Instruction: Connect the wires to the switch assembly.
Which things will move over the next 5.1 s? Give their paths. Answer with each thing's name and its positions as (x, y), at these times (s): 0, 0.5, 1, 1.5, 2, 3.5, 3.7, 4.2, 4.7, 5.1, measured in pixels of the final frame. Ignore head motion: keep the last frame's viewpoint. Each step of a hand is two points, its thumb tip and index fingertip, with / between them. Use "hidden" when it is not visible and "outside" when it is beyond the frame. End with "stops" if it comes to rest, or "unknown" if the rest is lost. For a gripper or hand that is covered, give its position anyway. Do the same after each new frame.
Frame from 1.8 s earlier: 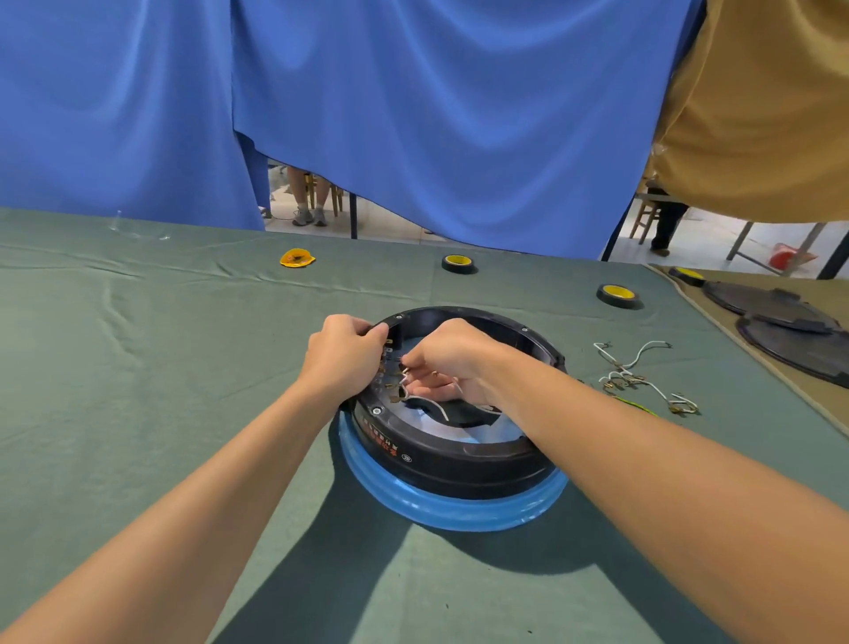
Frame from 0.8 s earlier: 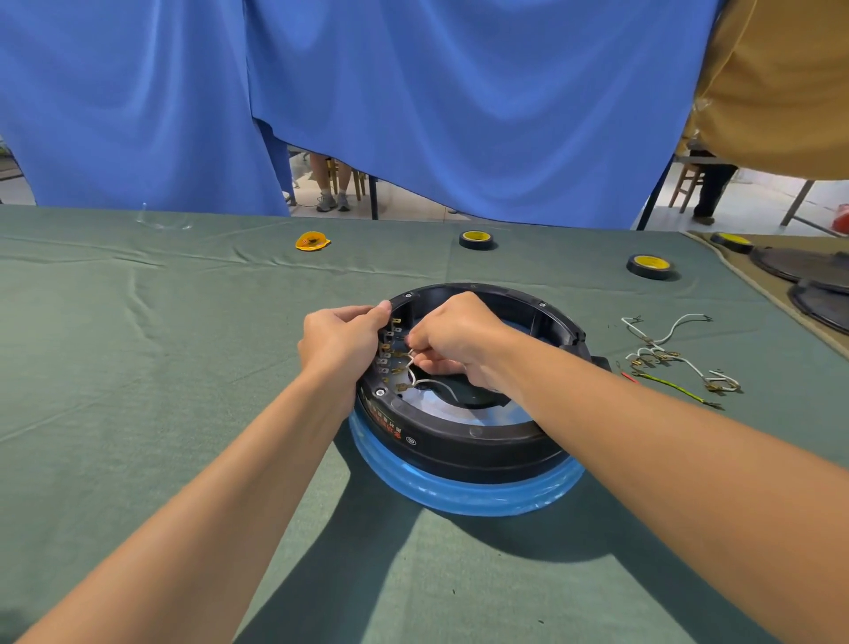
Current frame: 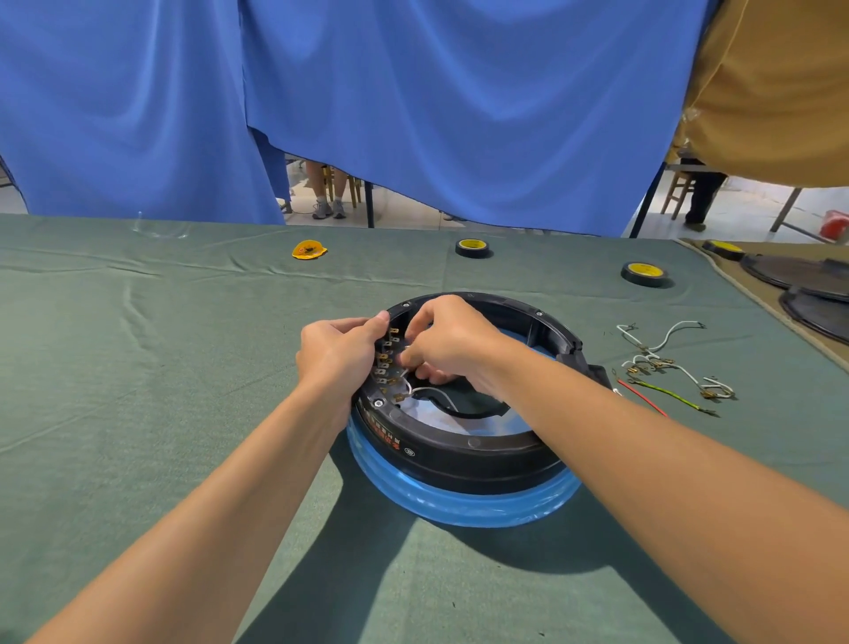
right hand: (403, 357)/(406, 344) (415, 365)/(409, 351) (415, 358)/(408, 348) (416, 355)/(412, 346) (412, 358)/(410, 342) (409, 363)/(404, 344) (404, 365)/(400, 349) (405, 360)/(399, 346) (392, 370)/(382, 365) (394, 370)/(394, 365)

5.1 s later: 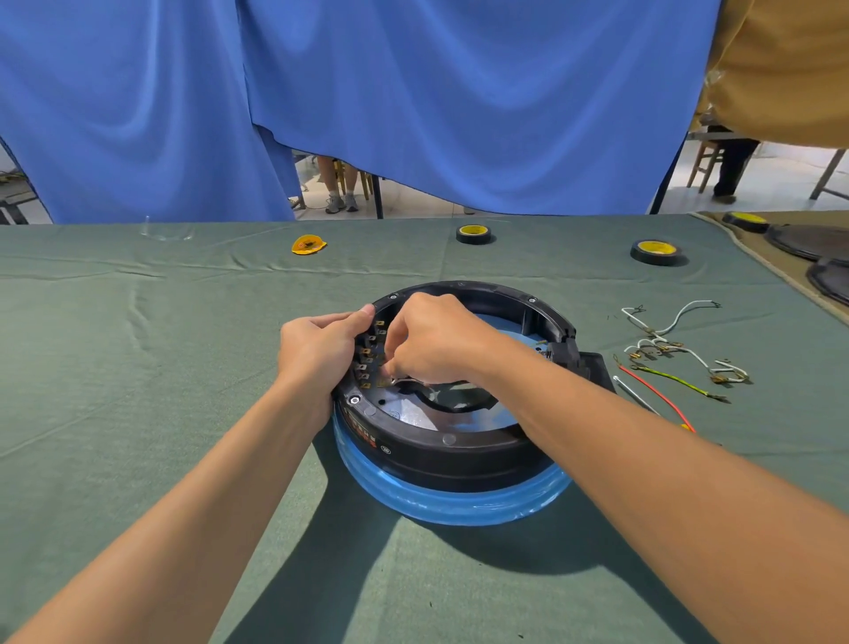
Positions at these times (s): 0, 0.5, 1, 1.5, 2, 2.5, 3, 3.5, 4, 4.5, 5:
white branched wire with brass terminals: (398, 380) (396, 383) (389, 381) (391, 382) (389, 381) (385, 381) (387, 366) (387, 368) (394, 347) (385, 371) (381, 357)
left hand: (376, 309)/(375, 318) (378, 309)/(377, 318) (369, 308)/(370, 316) (348, 341)/(354, 332) (354, 340)/(362, 339) (352, 341)/(366, 362) (354, 337)/(365, 334) (353, 340)/(374, 335) (349, 335)/(371, 330) (351, 337)/(370, 336) (351, 332)/(370, 329)
right hand: (380, 364)/(381, 358) (381, 367)/(383, 367) (391, 359)/(384, 366) (383, 356)/(386, 362) (386, 363)/(385, 373) (385, 351)/(382, 367) (398, 358)/(397, 353) (388, 363)/(393, 348) (403, 332)/(394, 330) (379, 377)/(384, 365) (384, 332)/(413, 320)

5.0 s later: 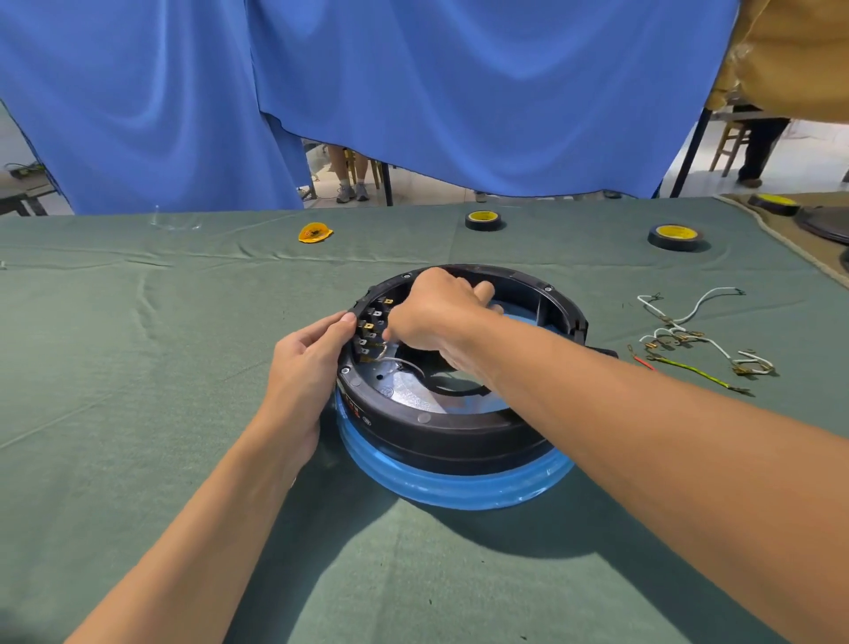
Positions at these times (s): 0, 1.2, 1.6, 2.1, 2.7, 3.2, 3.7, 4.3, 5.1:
white branched wire with brass terminals: (385, 347) (396, 343) (402, 342) (401, 341) (403, 343) (400, 346) (404, 322) (403, 327) (540, 346)
left hand: (353, 320)/(372, 317) (356, 310)/(369, 316) (352, 308)/(370, 305) (355, 307)/(368, 305) (353, 310)/(366, 306) (354, 310)/(370, 308) (351, 310)/(369, 315) (353, 313)/(364, 315) (353, 315)/(367, 300)
right hand: (388, 321)/(417, 309) (397, 330)/(412, 315) (394, 323)/(441, 312) (405, 324)/(428, 311) (393, 328)/(437, 309) (391, 322)/(430, 314) (418, 313)/(406, 311) (414, 318)/(401, 319) (373, 349)/(366, 343)

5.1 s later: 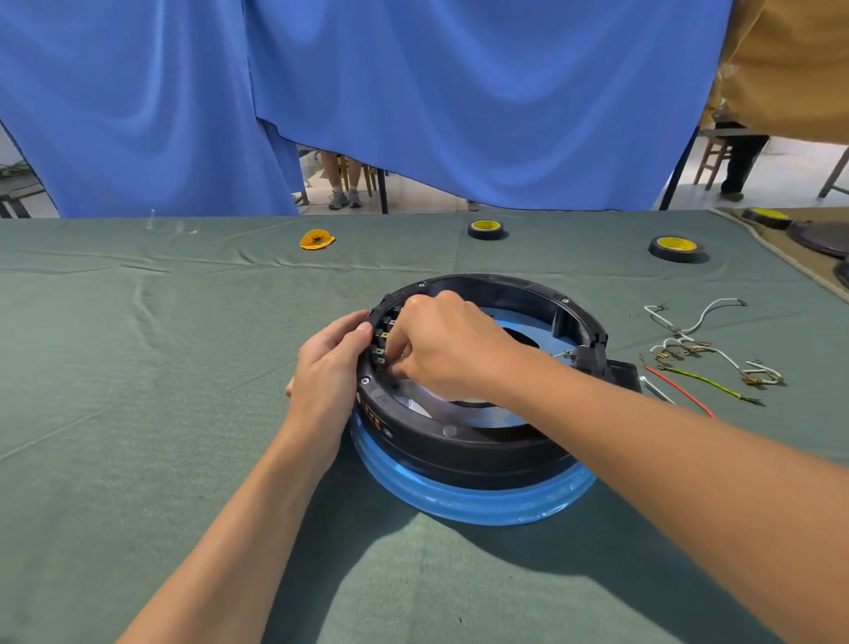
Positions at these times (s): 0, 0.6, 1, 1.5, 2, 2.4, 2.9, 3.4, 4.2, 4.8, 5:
white branched wire with brass terminals: (557, 356) (569, 349) (463, 384) (495, 366) (494, 364) (570, 340) (558, 350) (557, 350) (559, 351) (463, 350) (463, 350)
left hand: (370, 324)/(381, 308) (370, 327)/(383, 313) (370, 326)/(381, 316) (371, 325)/(382, 312) (374, 325)/(382, 314) (375, 320)/(387, 311) (351, 333)/(384, 342) (348, 335)/(382, 352) (354, 335)/(381, 345) (382, 315)/(398, 320) (371, 320)/(383, 325)
right hand: (389, 358)/(381, 352) (393, 357)/(383, 345) (404, 353)/(402, 364) (399, 359)/(396, 372) (394, 364)/(396, 368) (393, 364)/(399, 371) (392, 366)/(392, 366) (397, 359)/(388, 358) (396, 353)/(388, 347) (572, 319)/(560, 295) (555, 299)/(543, 292)

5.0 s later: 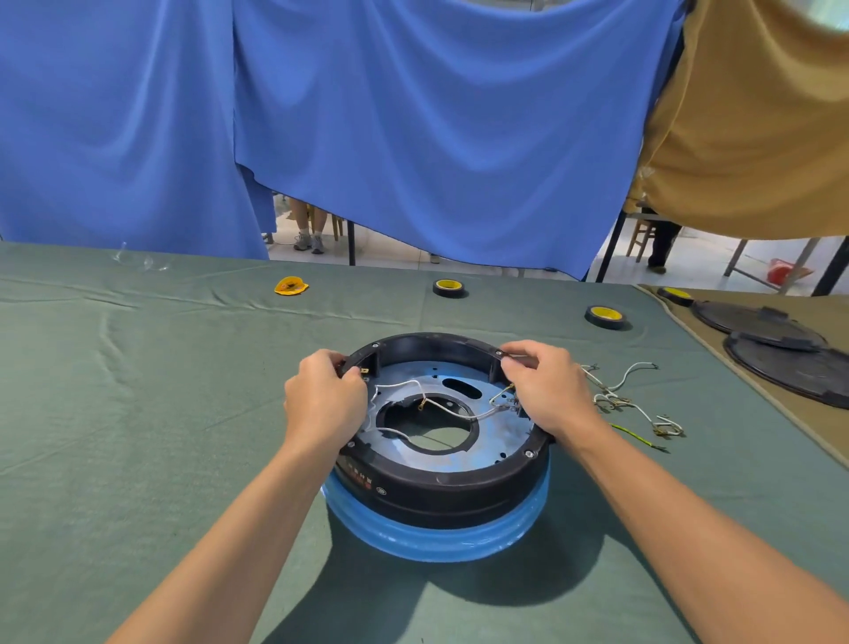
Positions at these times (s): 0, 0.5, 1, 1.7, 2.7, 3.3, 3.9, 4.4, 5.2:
round black and blue appliance housing: (436, 445) (430, 449) (401, 484) (401, 474) stops
white branched wire with brass terminals: (427, 400) (490, 395) (444, 426) (444, 448) (426, 444) stops
left hand: (347, 368)/(358, 373) (477, 380)/(466, 373) (451, 394)/(466, 402) (456, 408)/(461, 411) (470, 402)/(477, 403) (467, 404)/(477, 404) (468, 405)/(478, 405) (466, 405)/(476, 402) (473, 405)/(467, 405)
right hand: (507, 358)/(497, 351) (518, 367)/(507, 389) (479, 370)/(462, 372) (479, 360)/(484, 400) (489, 359)/(500, 401) (490, 363)/(502, 403) (489, 363)/(493, 404) (489, 364)/(494, 405) (490, 367)/(500, 407)

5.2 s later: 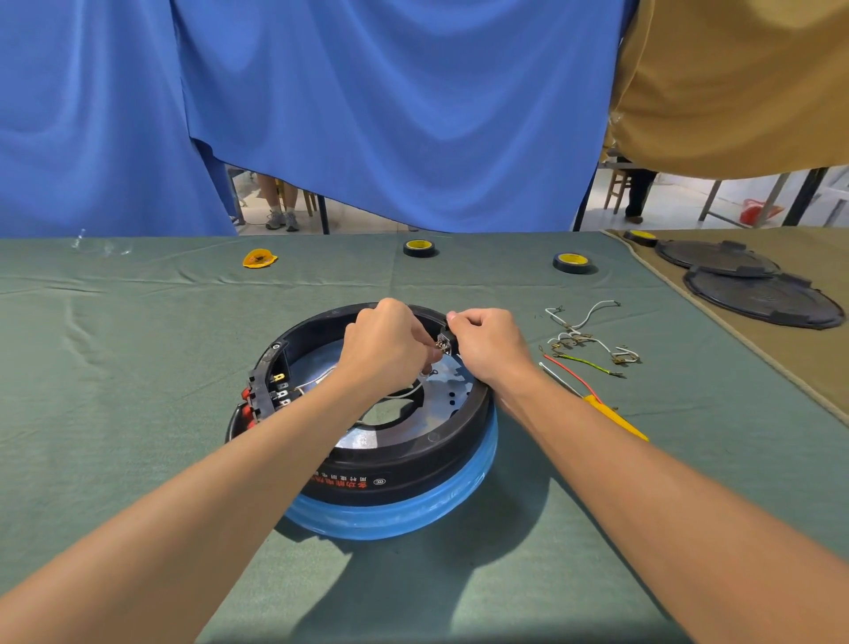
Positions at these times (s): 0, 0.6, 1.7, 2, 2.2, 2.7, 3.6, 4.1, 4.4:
round black and blue appliance housing: (370, 420) (370, 418) (374, 426) (372, 425) (372, 424) (387, 401) (404, 386) (425, 386) (424, 389)
white branched wire with brass terminals: (401, 394) (406, 393) (404, 401) (323, 383) (323, 381) (395, 371) stops
left hand: (439, 349)/(433, 350) (434, 351)/(431, 355) (449, 354)/(439, 358) (441, 352)/(439, 356) (437, 351)/(439, 359) (334, 330)/(300, 333) (342, 322)/(337, 327) (395, 328)/(375, 302) (394, 329)/(374, 295)
right hand: (452, 311)/(462, 346) (452, 315)/(450, 348) (459, 327)/(465, 349) (459, 330)/(461, 354) (460, 332)/(464, 353) (484, 325)/(477, 347) (504, 331)/(500, 356) (594, 338)/(592, 345) (560, 333)/(551, 325)

